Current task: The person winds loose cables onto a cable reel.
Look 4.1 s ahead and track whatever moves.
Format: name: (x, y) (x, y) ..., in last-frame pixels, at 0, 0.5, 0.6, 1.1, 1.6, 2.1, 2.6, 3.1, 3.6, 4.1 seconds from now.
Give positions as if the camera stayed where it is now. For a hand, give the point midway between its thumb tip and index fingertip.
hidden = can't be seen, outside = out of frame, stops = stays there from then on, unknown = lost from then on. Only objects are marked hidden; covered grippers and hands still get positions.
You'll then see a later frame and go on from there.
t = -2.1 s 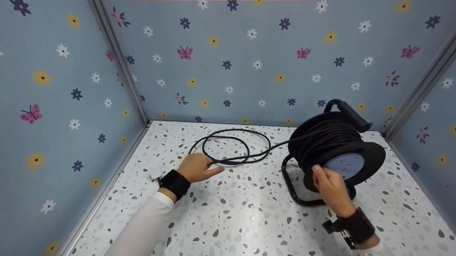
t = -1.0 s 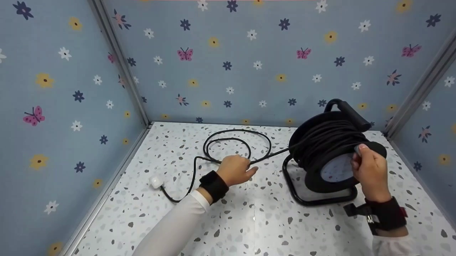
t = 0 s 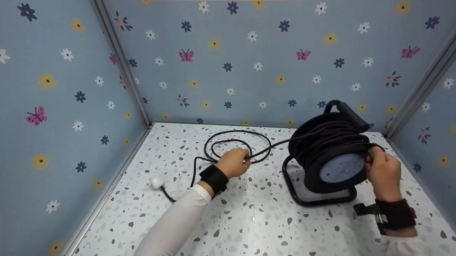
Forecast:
black cable with white plug: (228, 150) (230, 148) (229, 148) (223, 150) (217, 150) (215, 157) (217, 161) (221, 162) (222, 157) (214, 149)
left hand: (242, 159) (215, 150) (211, 147) (208, 149) (224, 157) (238, 168) (260, 167) (274, 163) (235, 146) (200, 117)
right hand: (364, 151) (368, 152) (369, 153) (370, 162) (370, 168) (369, 172) (354, 185) (338, 190) (332, 189) (332, 185)

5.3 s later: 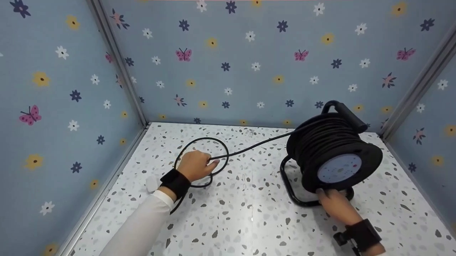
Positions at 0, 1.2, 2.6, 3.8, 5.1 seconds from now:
black cable with white plug: (212, 160) (213, 165) (216, 172) (195, 174) (196, 178)
left hand: (207, 161) (244, 160) (207, 140) (204, 139) (251, 154)
right hand: (315, 192) (305, 175) (319, 164) (346, 153) (373, 165)

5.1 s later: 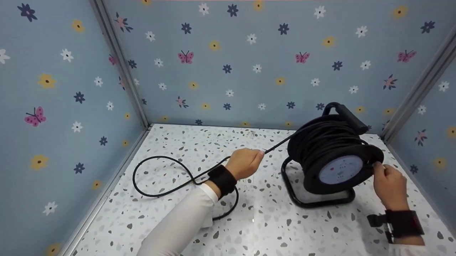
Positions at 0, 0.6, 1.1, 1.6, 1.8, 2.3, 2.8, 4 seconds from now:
black cable with white plug: (197, 179) (208, 182) (207, 184) (218, 187) (211, 177) (205, 161) (213, 167) (220, 179)
left hand: (253, 155) (278, 156) (271, 157) (222, 175) (216, 159) (199, 124) (212, 149) (254, 159)
right hand: (374, 167) (364, 178) (355, 183) (347, 187) (347, 188) (344, 188) (326, 188) (304, 185)

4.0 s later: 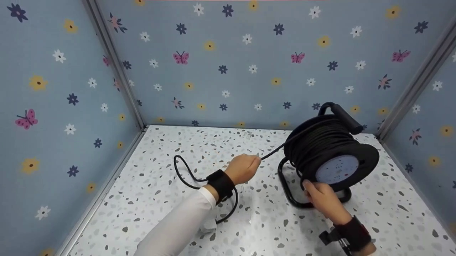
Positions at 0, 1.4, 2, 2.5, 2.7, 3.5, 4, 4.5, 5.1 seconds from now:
black cable with white plug: (216, 181) (225, 174) (229, 176) (227, 176) (220, 172) (206, 154) (211, 153) (234, 161) (249, 171)
left hand: (250, 160) (241, 153) (231, 156) (233, 157) (217, 146) (189, 123) (203, 131) (234, 142) (252, 164)
right hand: (300, 185) (323, 161) (349, 151) (355, 151) (355, 151) (369, 161) (360, 177) (339, 188) (318, 193)

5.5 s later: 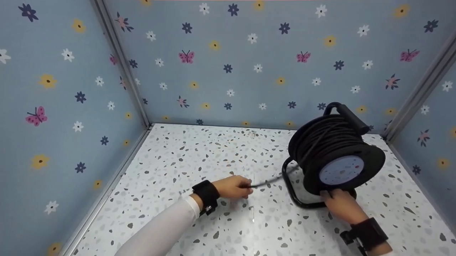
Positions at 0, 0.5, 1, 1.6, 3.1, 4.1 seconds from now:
black cable with white plug: (253, 186) (231, 167) (252, 161) (272, 170) (298, 161) (328, 136)
left hand: (245, 189) (227, 170) (250, 160) (263, 172) (255, 180) (240, 194)
right hand: (319, 193) (310, 191) (307, 179) (339, 156) (372, 171) (334, 191)

